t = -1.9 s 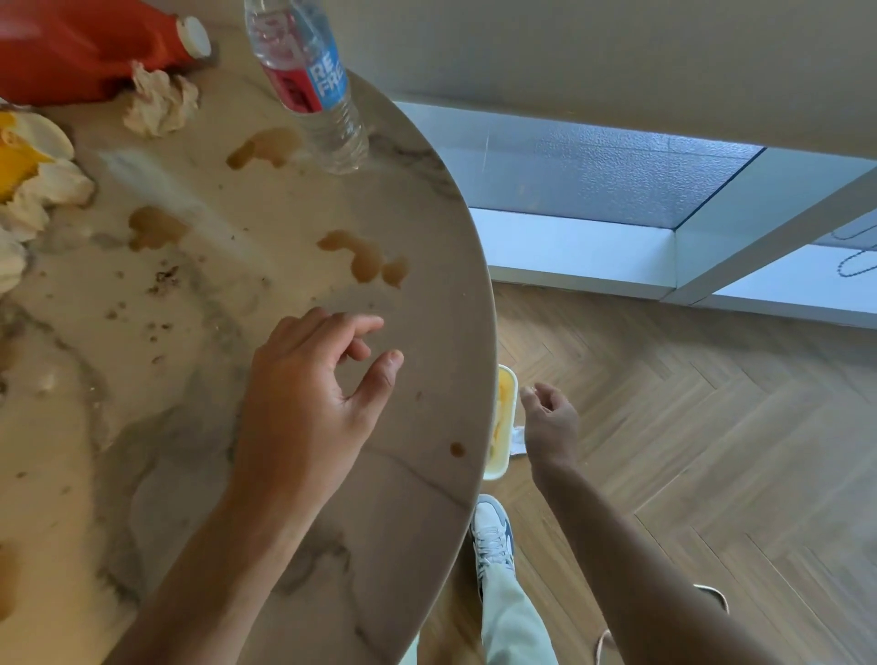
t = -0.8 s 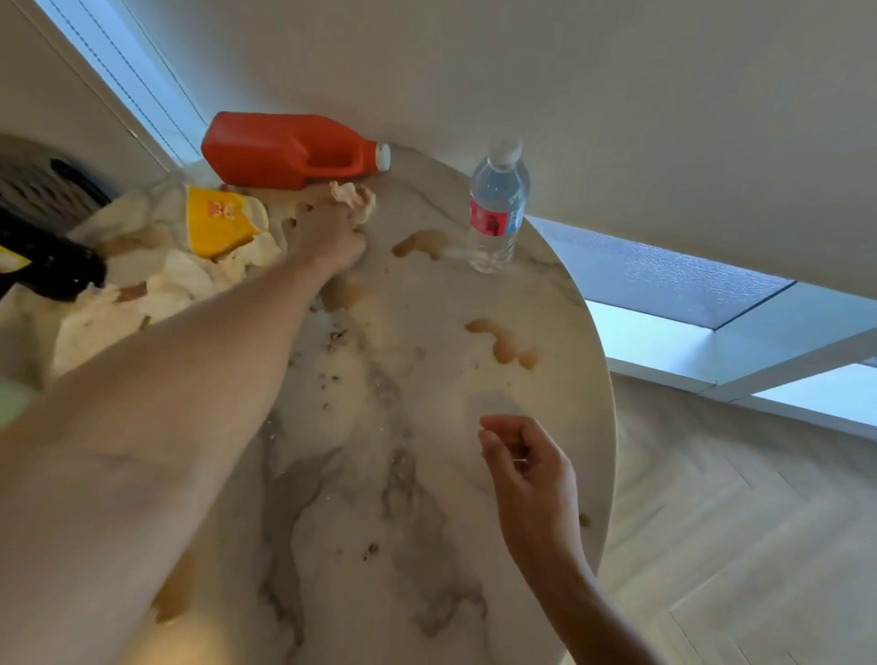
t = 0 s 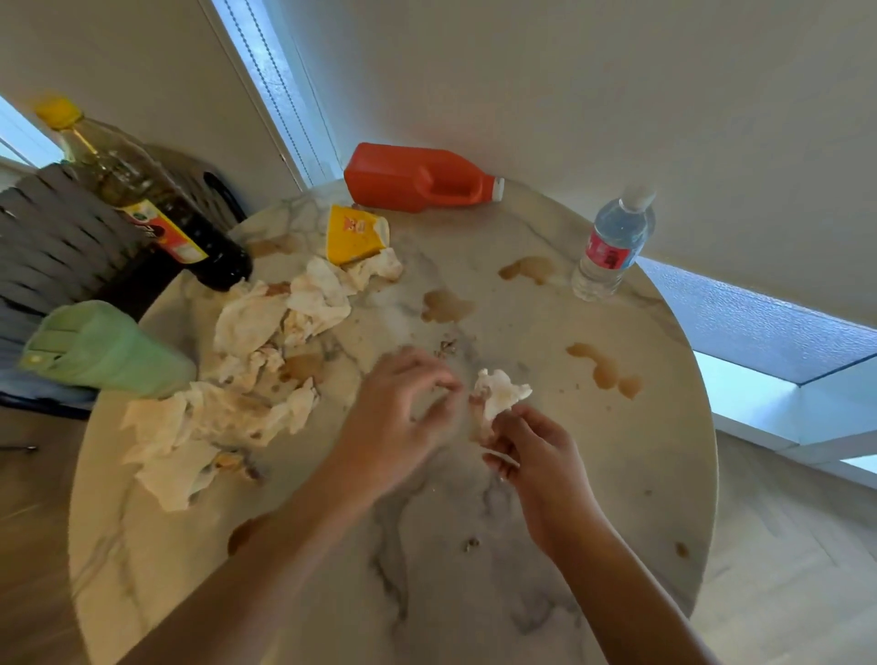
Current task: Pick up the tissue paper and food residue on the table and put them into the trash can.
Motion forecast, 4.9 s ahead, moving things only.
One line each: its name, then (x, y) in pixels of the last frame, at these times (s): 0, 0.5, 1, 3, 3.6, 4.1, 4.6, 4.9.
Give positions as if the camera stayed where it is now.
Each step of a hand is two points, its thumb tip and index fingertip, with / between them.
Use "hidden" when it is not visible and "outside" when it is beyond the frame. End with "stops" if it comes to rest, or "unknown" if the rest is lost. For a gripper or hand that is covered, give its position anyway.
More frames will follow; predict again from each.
small crumpled white tissue: (497, 398) (524, 430) (591, 489) hidden hidden hidden hidden hidden
large crumpled white tissue: (318, 299) (331, 298) (427, 366) hidden hidden hidden hidden hidden
flat white tissue piece: (178, 473) (178, 473) (178, 473) (178, 473) (178, 473) (178, 473) (178, 473) (161, 484)
left hand: (461, 391)/(460, 387) (319, 296)/(311, 275) (412, 373)/(402, 371) (638, 579)/(639, 584) (749, 571)/(749, 558) (408, 489)/(419, 496) (193, 491)/(172, 465) (169, 508)/(167, 507)
right hand: (498, 414)/(479, 414) (530, 442)/(510, 444) (596, 498)/(576, 498) (673, 545)/(667, 536) (772, 563)/(758, 554) (531, 502)/(523, 500) (394, 496)/(386, 501) (333, 518)/(321, 523)

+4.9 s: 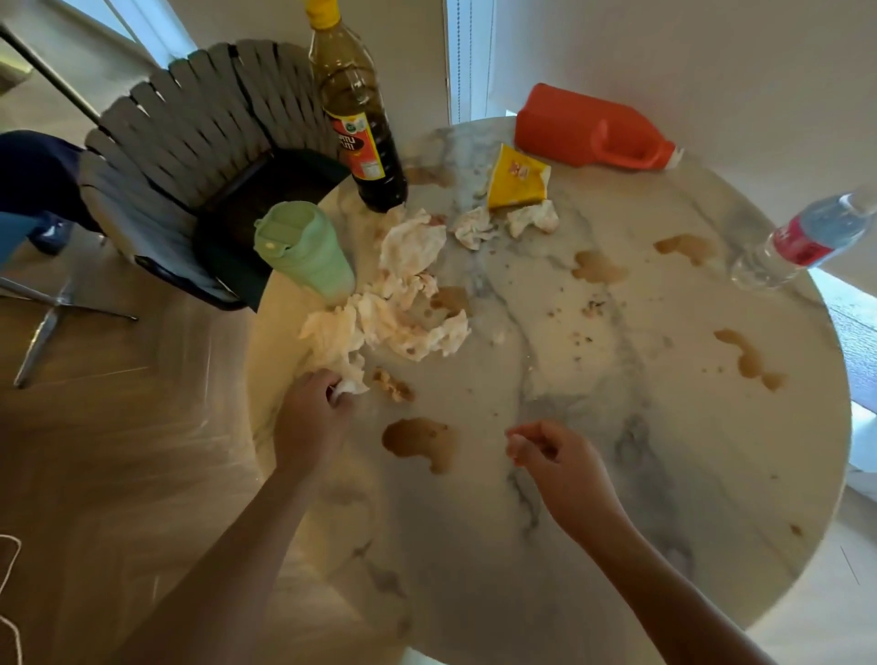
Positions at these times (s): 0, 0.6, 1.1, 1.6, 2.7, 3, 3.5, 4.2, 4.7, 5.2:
flat white tissue piece: (347, 374) (458, 399) (516, 378) (567, 401) (809, 506) (731, 499) (709, 490) hidden hidden hidden
crumpled off-white tissue: (329, 333) (329, 333) (375, 371) (382, 362) (823, 555) (720, 517) hidden hidden hidden hidden
brown-stained tissue: (377, 319) (377, 319) (377, 319) (377, 319) (377, 319) (377, 319) (377, 319) (377, 319) (377, 319) (430, 385)
left hand: (347, 395)/(346, 394) (456, 419)/(469, 416) (388, 399)/(367, 362) (376, 379)/(373, 382) (786, 560)/(789, 576) (701, 521)/(708, 538) (698, 511)/(685, 513) outside (579, 466)/(583, 471) (426, 396)/(397, 384)
right hand: (512, 434)/(504, 435) (458, 418)/(453, 408) (526, 394)/(519, 389) (577, 416)/(569, 413) (817, 511)/(816, 524) (743, 501)/(744, 514) (722, 503)/(718, 490) outside (689, 490)/(681, 484) (594, 469)/(583, 473)

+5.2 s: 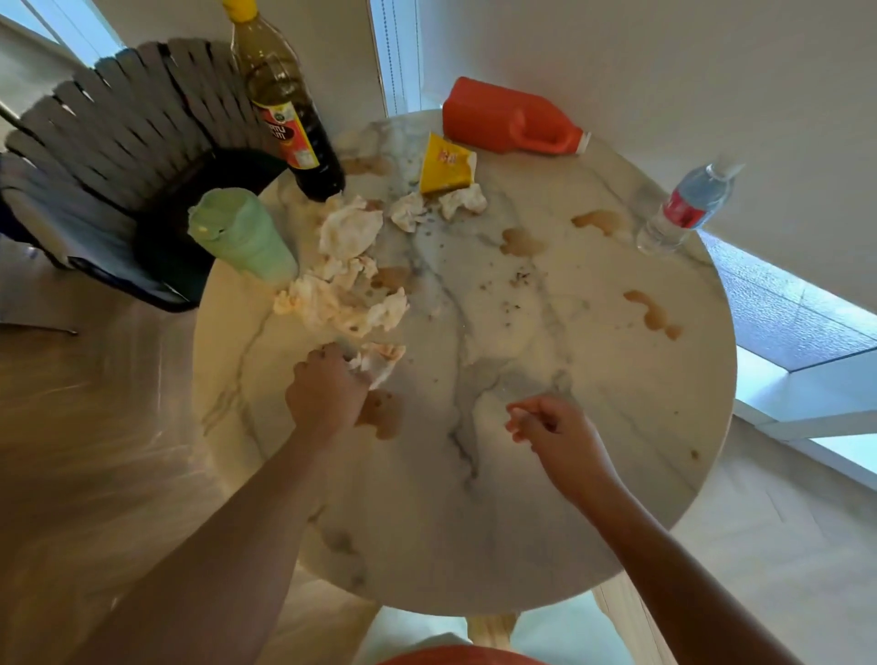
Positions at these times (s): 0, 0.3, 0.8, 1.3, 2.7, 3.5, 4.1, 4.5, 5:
brown-stained tissue: (375, 361) (352, 355) (298, 356) (309, 362) (734, 513) (617, 455) hidden hidden hidden
small tissue scrap: (389, 310) (389, 310) (386, 308) (388, 302) (767, 463) hidden hidden hidden hidden
left hand: (369, 367)/(341, 358) (326, 360)/(327, 347) (270, 358)/(273, 354) (281, 369)/(283, 360) (734, 514)/(739, 521) (625, 477)/(617, 468) (757, 452)/(756, 441) (755, 428)/(764, 415) (481, 368)/(484, 379)
right hand: (517, 412)/(506, 415) (477, 395)/(469, 400) (370, 314)/(398, 298) (391, 305)/(393, 307) (780, 462)/(783, 469) (641, 458)/(639, 454) (758, 442)/(759, 430) (770, 423)/(778, 410) (559, 370)/(556, 365)

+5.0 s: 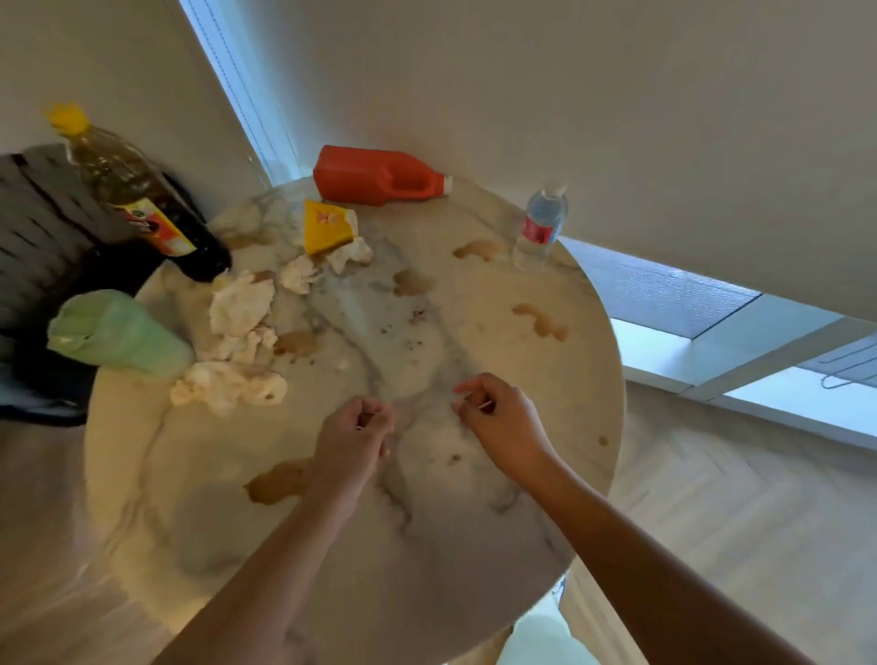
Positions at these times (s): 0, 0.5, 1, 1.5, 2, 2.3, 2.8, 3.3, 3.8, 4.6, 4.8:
torn stained tissue: (240, 387) (269, 383) (283, 403) (306, 407) (358, 414) (405, 420) (590, 440) (638, 442) (574, 444) hidden hidden
small stained tissue wad: (189, 388) (189, 388) (189, 388) (189, 388) (201, 382) (228, 399) (564, 458) (628, 477) (564, 472) hidden hidden
left hand: (388, 412)/(392, 422) (276, 385)/(263, 376) (295, 408)/(297, 401) (316, 424)/(307, 388) (202, 391)/(202, 393) (228, 408)/(222, 409) (559, 467)/(560, 477) (616, 486)/(620, 492) (564, 477)/(561, 478) (672, 464)/(679, 475) (599, 446)/(588, 458)
right hand: (457, 397)/(454, 393) (411, 412)/(408, 411) (337, 415)/(342, 405) (325, 415)/(315, 413) (371, 410)/(366, 409) (418, 418)/(411, 417) (599, 442)/(596, 442) (638, 445)/(640, 449) (579, 455)/(576, 456) (671, 443)/(660, 433) (607, 432)/(597, 420)

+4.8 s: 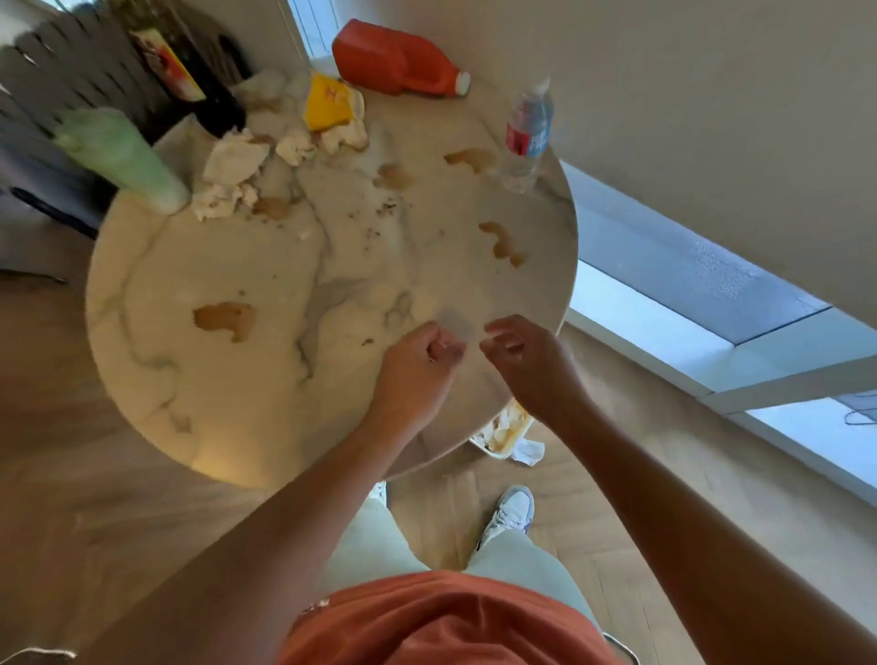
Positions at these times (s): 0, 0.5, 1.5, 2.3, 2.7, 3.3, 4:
large stained tissue bunch: (234, 160) (236, 165) (217, 243) (368, 270) (533, 322) (552, 320) (534, 311)
small stained tissue piece: hidden hidden (248, 160) (248, 160) (248, 160) (251, 152) (348, 170)
left hand: (461, 345)/(455, 358) (224, 196)/(209, 198) (183, 244)/(172, 252) (326, 280)/(324, 286) (423, 303)/(420, 299) (254, 167)/(234, 167) (354, 185)/(346, 193)
right hand: (483, 341)/(482, 330) (345, 268)/(346, 266) (201, 246)/(221, 243) (344, 264)/(342, 275) (525, 303)/(527, 341) (539, 313)/(544, 347) (515, 298)/(524, 340)

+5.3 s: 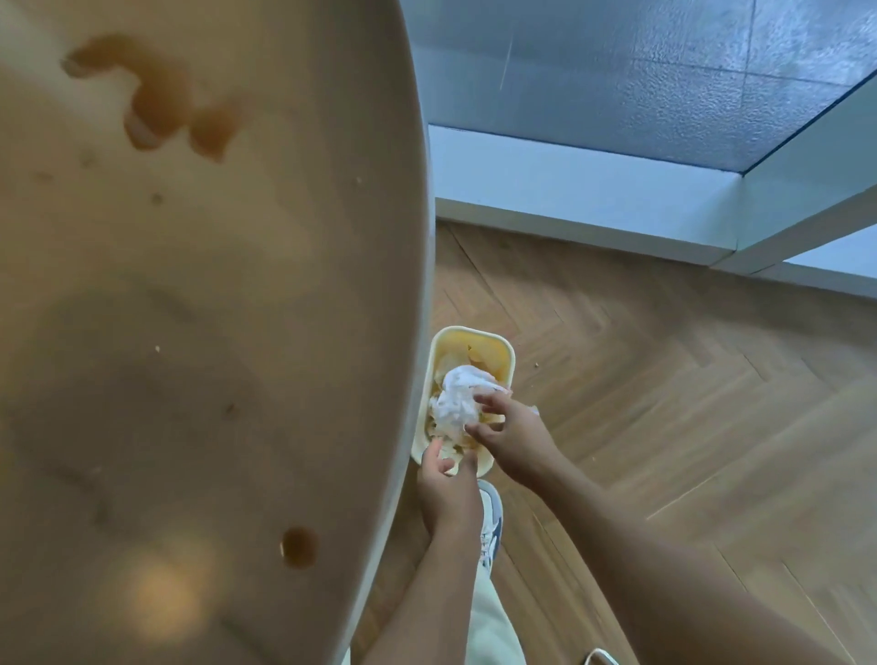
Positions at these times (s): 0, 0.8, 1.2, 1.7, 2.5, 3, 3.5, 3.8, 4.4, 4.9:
narrow tissue scrap: outside outside outside outside outside outside outside outside (536, 563) (457, 432)
crumpled tissue ball: outside outside outside outside outside outside outside outside (579, 432) (474, 393)
left hand: (473, 452)/(444, 438) (582, 636)/(552, 487) unknown
right hand: (467, 422)/(472, 395) (623, 509)/(589, 440) unknown

